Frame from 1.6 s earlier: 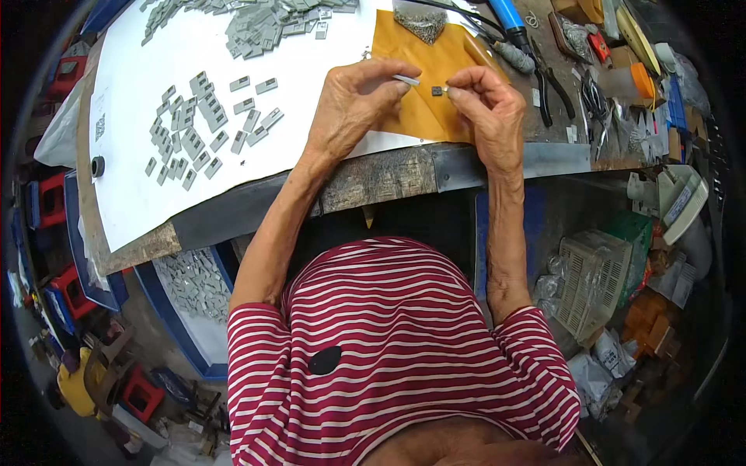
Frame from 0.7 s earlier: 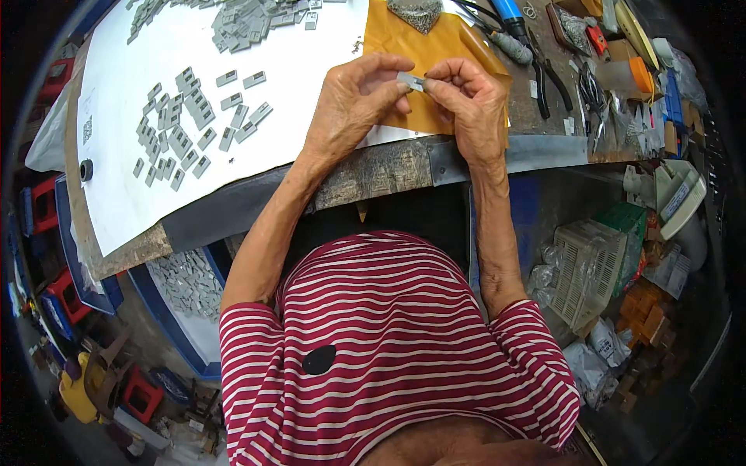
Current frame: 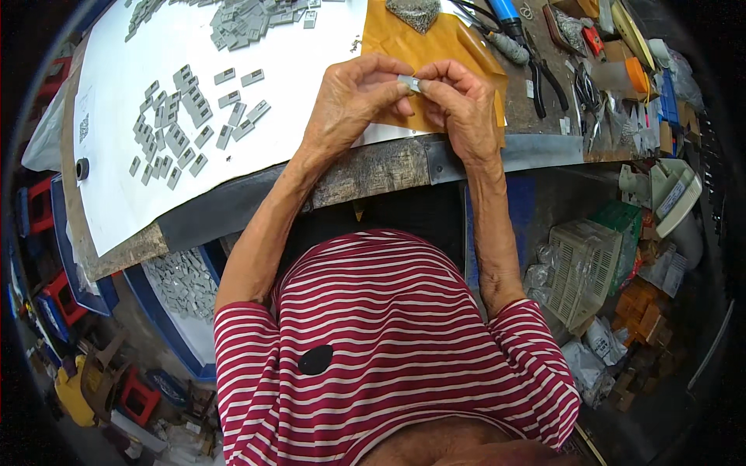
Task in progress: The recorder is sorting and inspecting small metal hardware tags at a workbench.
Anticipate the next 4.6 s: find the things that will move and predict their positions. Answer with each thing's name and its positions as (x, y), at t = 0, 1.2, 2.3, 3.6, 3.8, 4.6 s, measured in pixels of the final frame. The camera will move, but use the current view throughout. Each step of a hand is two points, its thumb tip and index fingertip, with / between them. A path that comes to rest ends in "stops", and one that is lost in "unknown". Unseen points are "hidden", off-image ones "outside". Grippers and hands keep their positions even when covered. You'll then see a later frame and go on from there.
gray rectangular metal tag: (409, 83) (412, 85) (365, 79) (262, 80) (255, 84) (257, 85)
left hand: (406, 86)/(409, 74) (408, 91)/(406, 82) (360, 85)/(359, 69) (266, 84)/(264, 75) (258, 88)/(258, 78) (339, 66)/(347, 54)
right hand: (424, 84)/(420, 82) (432, 79)/(422, 80) (424, 80)/(416, 76) (448, 82)/(446, 77) (437, 83)/(436, 74) (450, 87)/(449, 75)

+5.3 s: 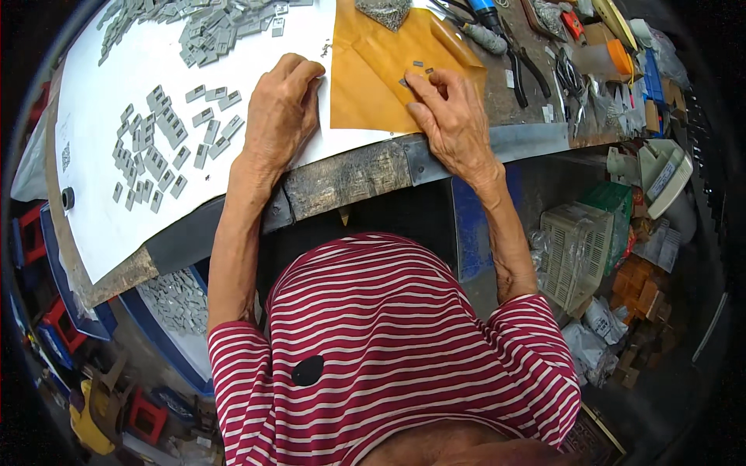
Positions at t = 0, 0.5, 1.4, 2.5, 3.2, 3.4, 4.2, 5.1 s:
right hand: (418, 106)/(419, 77) (435, 111)/(444, 85) (427, 83)/(436, 59) (419, 111)/(421, 87) (415, 107)/(419, 81) (419, 109)/(423, 85) (429, 101)/(430, 85) (433, 102)/(433, 86)

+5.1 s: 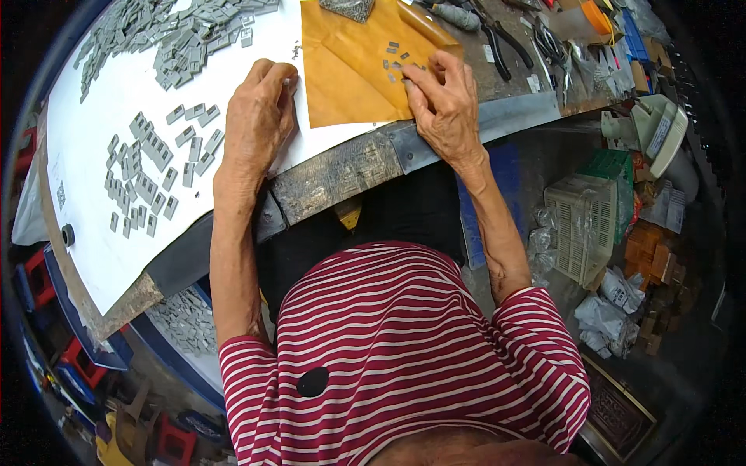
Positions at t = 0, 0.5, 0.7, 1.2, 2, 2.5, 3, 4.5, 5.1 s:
gray rectangular metal tag: (246, 36) (246, 36) (246, 36) (246, 36) (246, 36) (246, 36) (246, 36) hidden (273, 64)
left hand: (286, 87)/(293, 75) (289, 86)/(293, 76) (287, 86)/(294, 78) (287, 87)/(294, 77) (287, 88)/(291, 76) (312, 85)/(317, 76) (317, 80)/(320, 84) (251, 43)/(242, 42) (268, 68)/(267, 65)
right hand: (413, 87)/(410, 71) (418, 86)/(414, 69) (440, 81)/(442, 65) (435, 83)/(436, 71) (434, 70)/(435, 65) (395, 55)/(389, 64) (336, 62)/(335, 69) (389, 60)/(377, 58) (380, 65)/(372, 57)

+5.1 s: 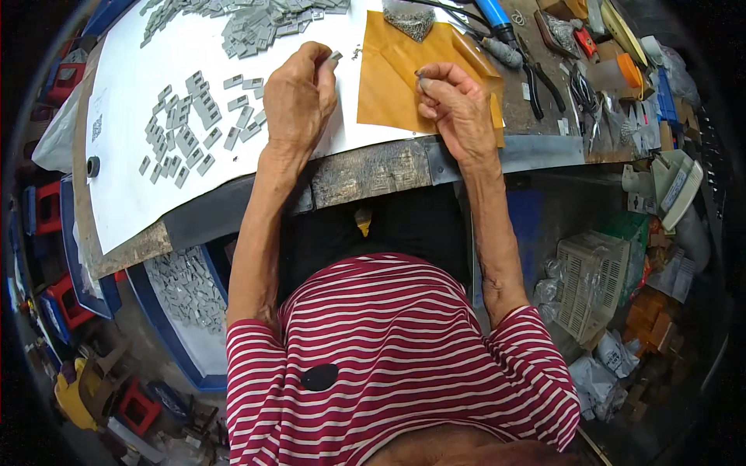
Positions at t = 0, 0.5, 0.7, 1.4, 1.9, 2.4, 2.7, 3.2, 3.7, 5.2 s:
gray rectangular metal tag: (335, 58) (342, 67) (347, 73) (361, 83) (367, 88) (372, 93) (370, 95) (381, 97) (366, 108) (280, 135)
left hand: (329, 62)/(327, 59) (337, 72)/(336, 66) (343, 76)/(342, 71) (355, 89)/(361, 78) (359, 92)/(367, 84) (366, 95)/(375, 89) (365, 97)/(374, 91) (380, 100)/(382, 84) (360, 117)/(357, 103) (278, 144)/(272, 132)
right hand: (428, 81)/(422, 73) (421, 95)/(413, 88) (418, 93)/(414, 89) (408, 86)/(408, 86) (386, 87)/(385, 83) (387, 88)/(386, 84) (383, 89)/(385, 84) (396, 87)/(398, 84) (380, 96)/(378, 95) (406, 97)/(409, 95)

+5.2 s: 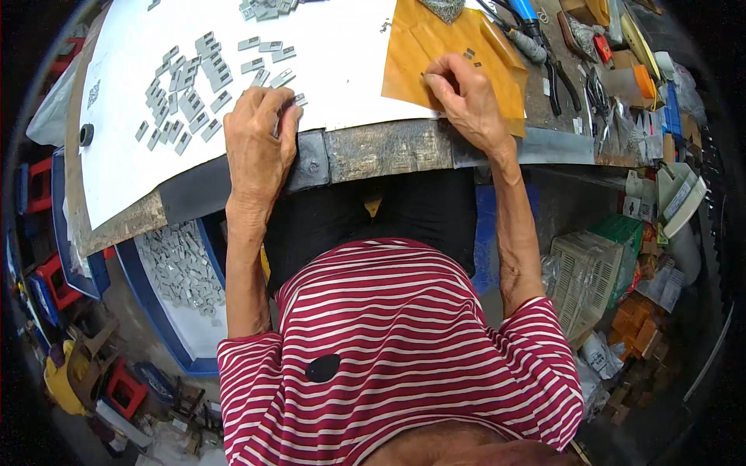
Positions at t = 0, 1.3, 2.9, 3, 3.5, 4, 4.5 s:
gray rectangular metal tag: hidden hidden hidden hidden hidden (405, 44) (425, 77)
left hand: (293, 112)/(289, 98) (419, 63)/(421, 59) outside outside outside (405, 41)/(409, 37) (417, 76)/(426, 70)
right hand: (433, 77)/(435, 76) (445, 67)/(427, 68) (436, 68)/(435, 68) (437, 69)/(436, 68) (440, 76)/(440, 72) (448, 76)/(442, 72) (451, 80)/(447, 76)

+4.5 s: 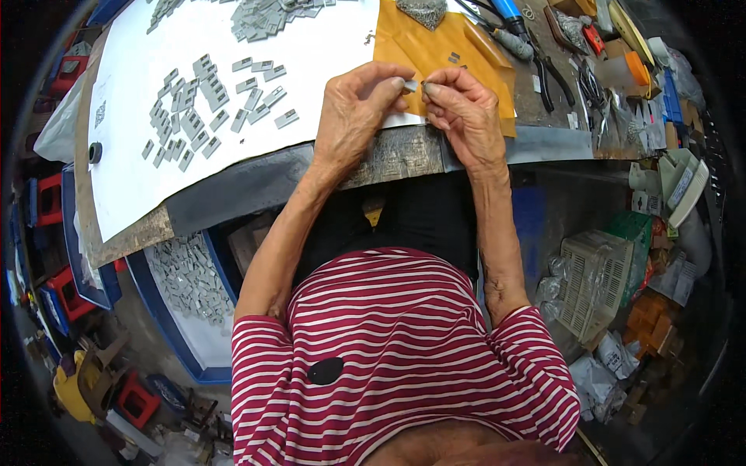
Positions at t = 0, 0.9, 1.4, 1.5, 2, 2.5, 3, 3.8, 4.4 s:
gray rectangular metal tag: (408, 85) (408, 93) (412, 94) (412, 95) (411, 94) (409, 91) (401, 101) (300, 79) (295, 80)
left hand: (399, 85)/(408, 78) (405, 92)/(408, 80) (410, 93)/(413, 86) (410, 93)/(413, 87) (409, 93)/(410, 86) (403, 92)/(402, 80) (387, 106)/(386, 93) (301, 79)/(294, 75) (292, 86)/(287, 79)
right hand: (434, 85)/(430, 82) (423, 92)/(420, 91) (424, 93)/(421, 89) (423, 93)/(421, 89) (422, 91)/(420, 94) (424, 86)/(415, 88) (409, 93)/(403, 93) (442, 92)/(431, 88) (466, 77)/(467, 75)

